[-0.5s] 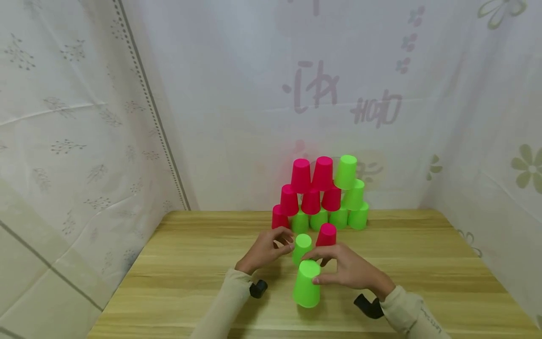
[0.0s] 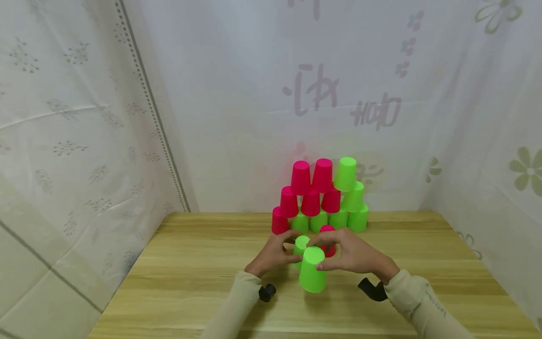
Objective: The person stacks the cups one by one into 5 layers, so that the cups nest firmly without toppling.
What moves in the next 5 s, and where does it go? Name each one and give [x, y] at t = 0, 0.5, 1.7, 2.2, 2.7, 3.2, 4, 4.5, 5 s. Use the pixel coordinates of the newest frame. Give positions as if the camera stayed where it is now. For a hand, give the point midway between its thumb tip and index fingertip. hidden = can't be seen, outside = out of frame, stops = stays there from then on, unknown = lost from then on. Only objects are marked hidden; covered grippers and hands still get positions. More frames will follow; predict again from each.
green plastic cup: [313, 269] [321, 244] [340, 170] [340, 152] stops
green plastic cup: [301, 250] [302, 254] [304, 254] [304, 254] [303, 253] [299, 248] [301, 200] [304, 161] [310, 149]
left hand: [299, 249] [300, 249] [300, 251] [300, 251] [299, 249] [296, 242] [296, 193] [299, 151] [306, 138]
right hand: [305, 260] [314, 234] [333, 158] [335, 140] [338, 136] [335, 136] [349, 143] [328, 213] [321, 238]

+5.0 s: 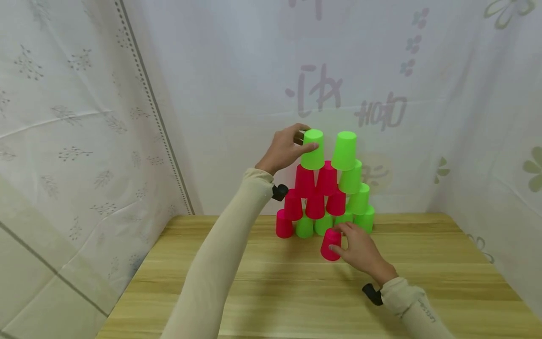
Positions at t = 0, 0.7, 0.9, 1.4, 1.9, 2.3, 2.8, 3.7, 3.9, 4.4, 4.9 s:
pink plastic cup: [331, 244] [331, 244] [331, 244] [333, 244] [333, 233] [334, 226] [337, 212] [341, 180] [342, 167] [343, 130] [338, 114]
left hand: [309, 139] [314, 141] [313, 141] [309, 144] [286, 165] [274, 197] [270, 222] [269, 249] [268, 254] [271, 263] [275, 267]
right hand: [326, 240] [328, 238] [326, 239] [327, 237] [326, 226] [327, 219] [330, 204] [336, 168] [337, 155] [339, 114] [334, 98]

